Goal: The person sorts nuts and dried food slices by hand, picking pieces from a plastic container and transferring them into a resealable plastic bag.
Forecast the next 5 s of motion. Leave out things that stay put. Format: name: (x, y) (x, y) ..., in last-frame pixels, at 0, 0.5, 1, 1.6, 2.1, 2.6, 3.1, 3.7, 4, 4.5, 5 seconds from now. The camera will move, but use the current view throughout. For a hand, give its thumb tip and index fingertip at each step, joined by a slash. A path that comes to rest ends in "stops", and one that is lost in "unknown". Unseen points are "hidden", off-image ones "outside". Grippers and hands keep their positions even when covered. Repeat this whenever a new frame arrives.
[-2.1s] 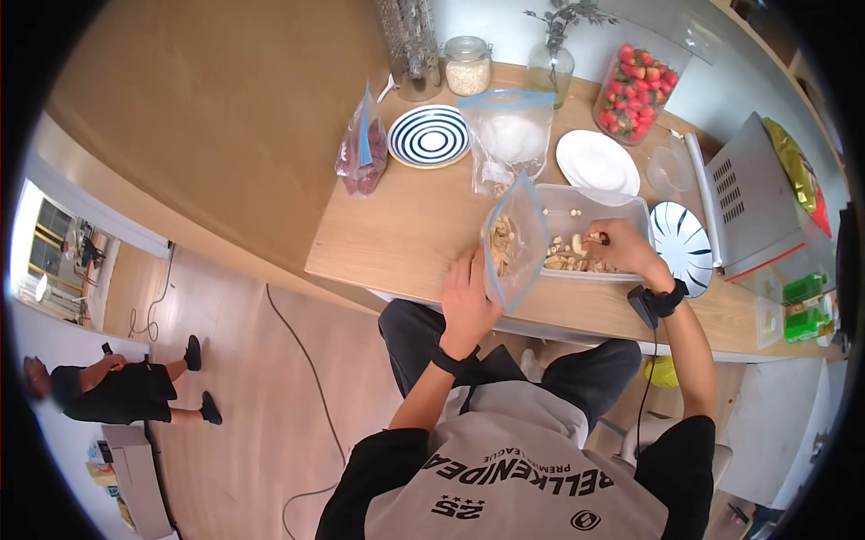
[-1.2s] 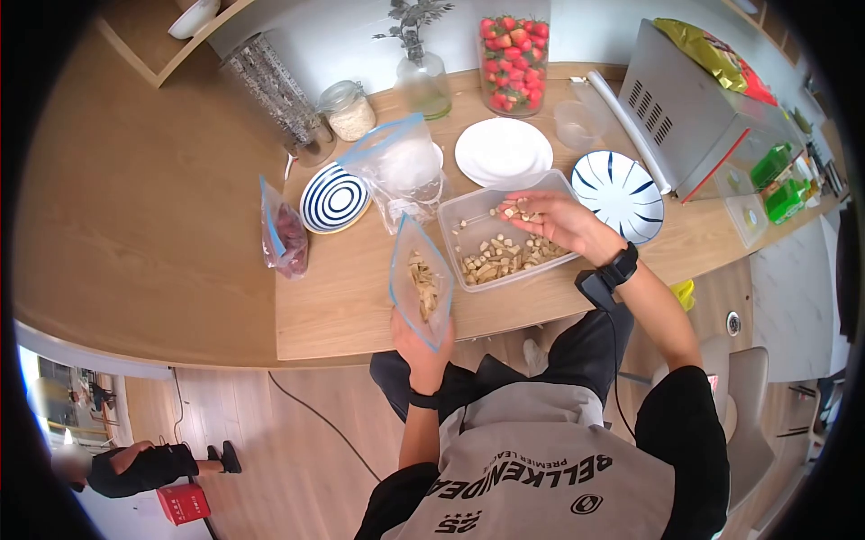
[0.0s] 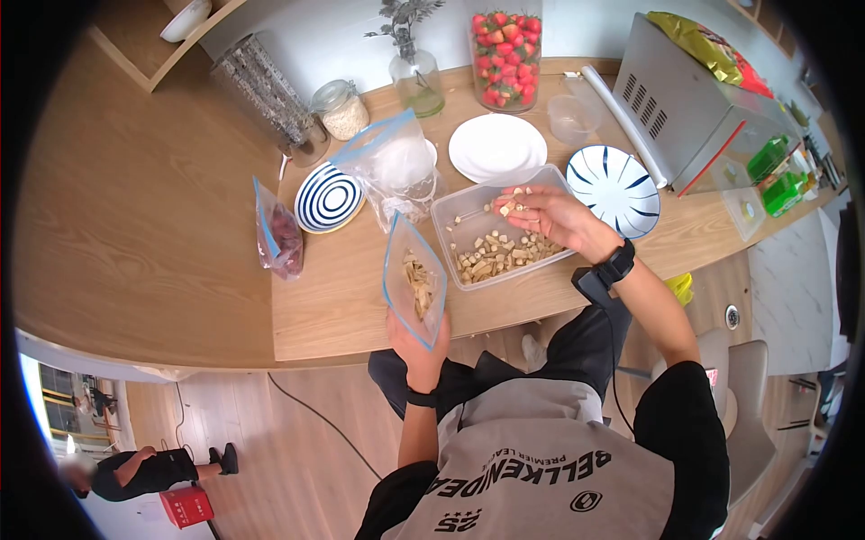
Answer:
handful of nuts and dried slices: (514, 204) (515, 215) (512, 209) (508, 193) (523, 191) (507, 186) (412, 215) (444, 215) hidden hidden hidden
right hand: (518, 194)/(504, 193) (518, 193)/(504, 196) (509, 216)/(498, 207) (518, 195)/(507, 188) (525, 184)/(518, 187) (512, 188)/(504, 190) (433, 220)/(410, 222) (453, 214)/(417, 189) (409, 233)/(363, 203) (413, 264)/(357, 237) (526, 529)/(531, 515)

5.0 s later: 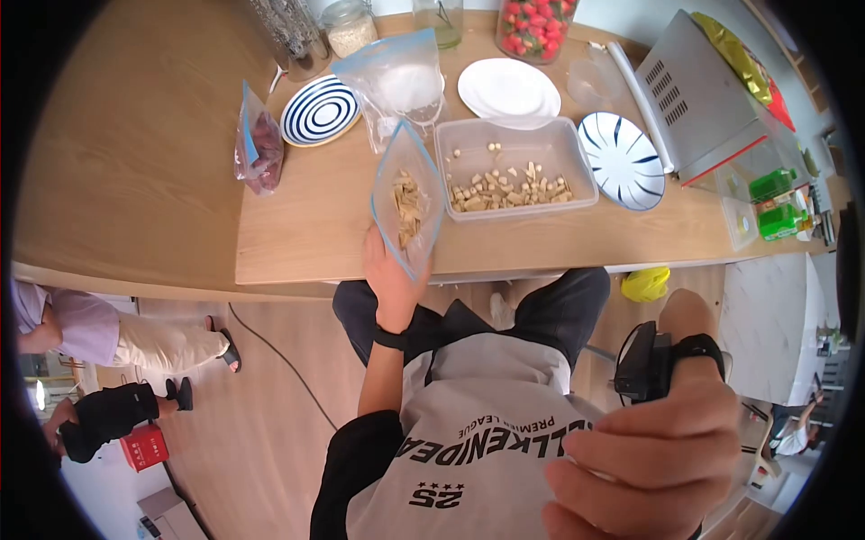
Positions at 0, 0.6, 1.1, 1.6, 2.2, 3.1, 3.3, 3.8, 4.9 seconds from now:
clear zip bag of dried slices: (407, 202) (399, 200) (391, 196) stops
small pale nut: hidden hidden hidden (518, 180) (531, 160) stops
left hand: (423, 242)/(395, 216) (420, 237)/(401, 214) (416, 228)/(388, 203) stops
right hand: (543, 509)/(550, 491) (556, 473)/(559, 471) (519, 188)/(514, 173) (513, 192)/(512, 185) (533, 167)/(528, 158) (538, 162)/(532, 147) (540, 163)/(531, 145) (536, 163)/(534, 152) (536, 166)/(536, 156)

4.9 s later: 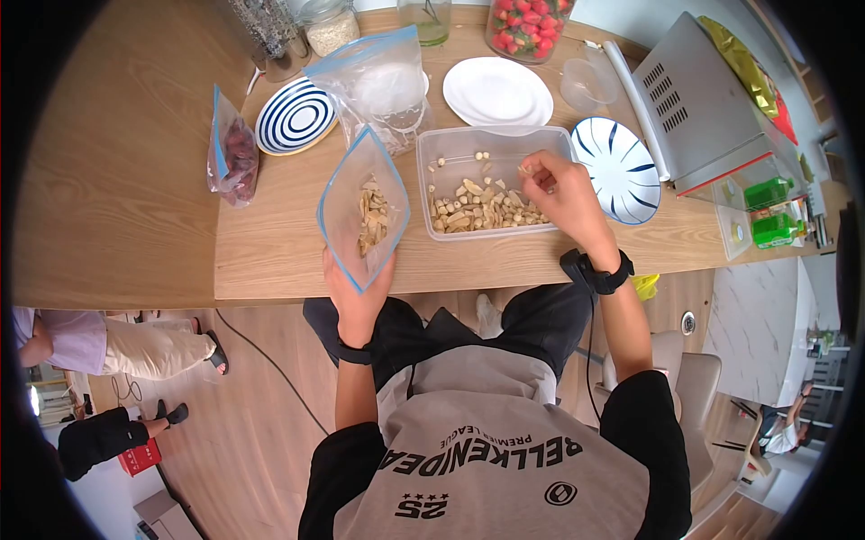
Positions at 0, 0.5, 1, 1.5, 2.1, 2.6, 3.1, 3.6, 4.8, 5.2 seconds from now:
clear zip bag of dried slices: (365, 209) (363, 209) (362, 210) (380, 205) (387, 202) stops
small pale nut: (522, 167) (521, 166) (521, 162) (519, 144) (444, 140) (519, 166) hidden hidden hidden hidden
pale dried slice: hidden hidden hidden hidden hidden hidden hidden (468, 183) (364, 155) hidden
right hand: (525, 180)/(526, 168) (525, 177)/(523, 166) (529, 167)/(528, 160) (515, 155)/(516, 149) (450, 155)/(452, 143) (518, 169)/(519, 161) (493, 198)/(470, 180) (483, 183)/(469, 176) (394, 164)/(363, 138) (515, 209)/(496, 182)

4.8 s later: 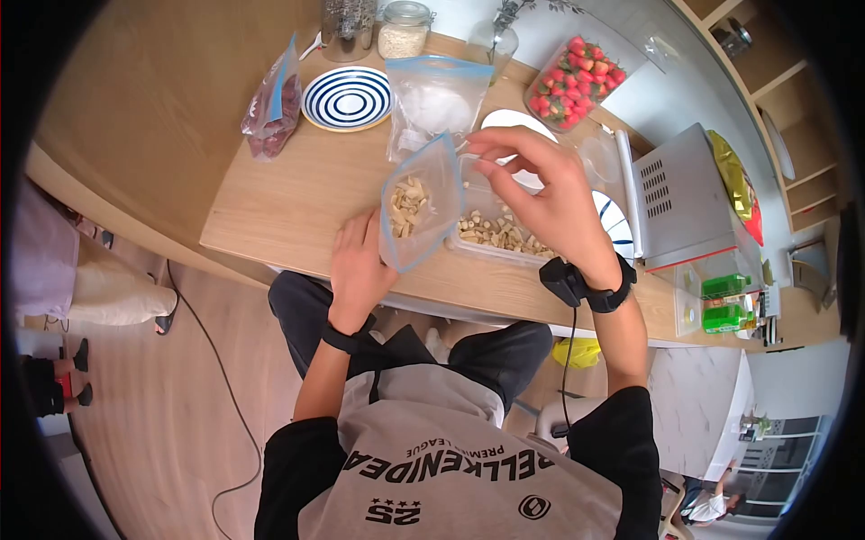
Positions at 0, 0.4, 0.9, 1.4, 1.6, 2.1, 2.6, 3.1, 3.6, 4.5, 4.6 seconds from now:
pale dried slice: hidden hidden (518, 233) (524, 213) (525, 212) (528, 200) (448, 149) hidden hidden hidden hidden
right hand: (486, 169)/(473, 139) (520, 245)/(509, 219) (518, 237)/(516, 233) (527, 220)/(522, 209) (527, 221)/(523, 210) (531, 206)/(528, 197) (467, 158)/(454, 141) (449, 163)/(440, 139) (494, 229)/(488, 214) (490, 215)/(491, 211) (496, 206)/(494, 201)

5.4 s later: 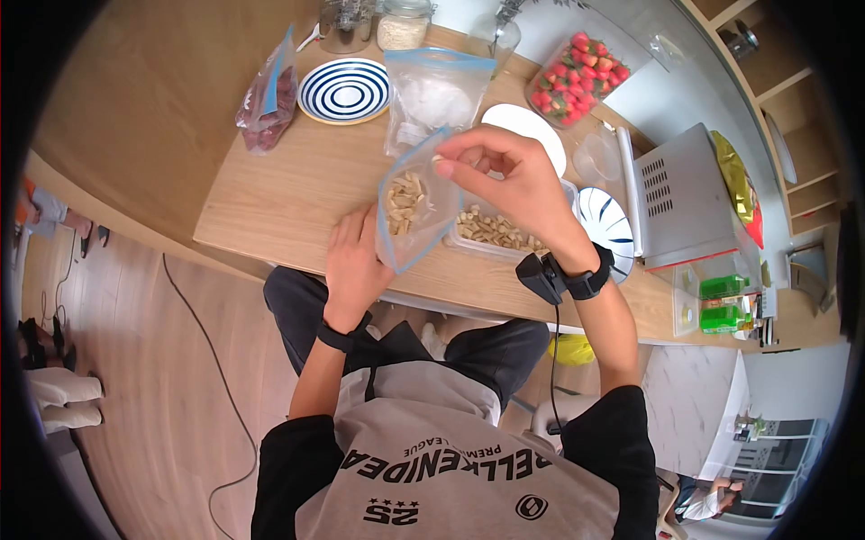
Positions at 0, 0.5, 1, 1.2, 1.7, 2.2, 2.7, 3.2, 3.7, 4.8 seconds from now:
pinch of dried slices: hidden hidden hidden hidden hidden (519, 222) (525, 197) (458, 155) (442, 155) hidden
right hand: (445, 173)/(443, 157) (523, 237)/(518, 213) (519, 240)/(513, 230) (519, 236)/(515, 228) (516, 235)/(515, 231) (518, 225)/(517, 222) (529, 204)/(526, 201) (471, 158)/(470, 145) (449, 167)/(448, 154) (528, 251)/(525, 241)

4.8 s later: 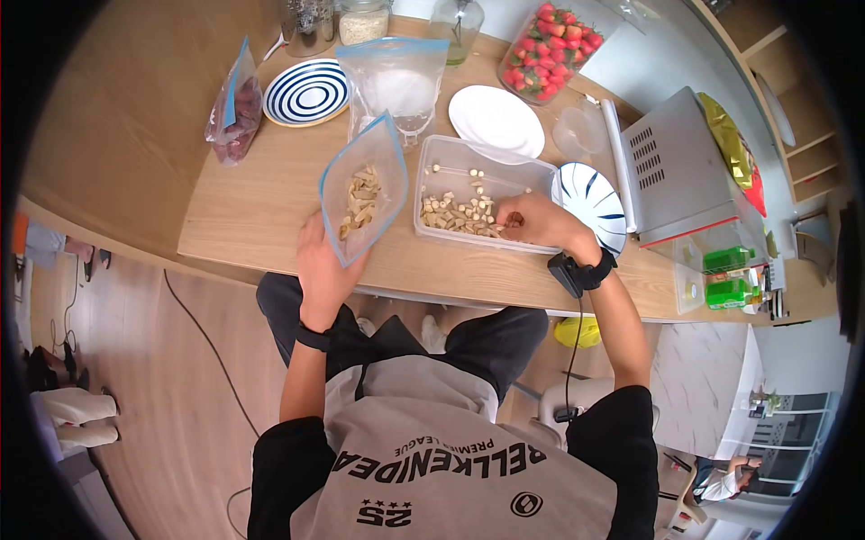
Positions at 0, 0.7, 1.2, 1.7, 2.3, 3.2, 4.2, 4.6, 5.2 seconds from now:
clear zip bag of dried slices: (364, 190) (370, 190) (384, 192) stops
bunch of long dried slices: (497, 227) (511, 180) (496, 148) (385, 157) (383, 135) hidden hidden hidden hidden
small bunch of dried pieces: hidden hidden hidden hidden hidden hidden hidden (501, 204) (528, 191)
right hand: (505, 235)/(502, 224) (512, 184)/(505, 177) (497, 152)/(488, 150) (393, 158)/(385, 150) (381, 147)/(373, 153) (385, 155)/(364, 138) (521, 237)/(523, 223) (500, 211)/(495, 209) (525, 174)/(511, 182)

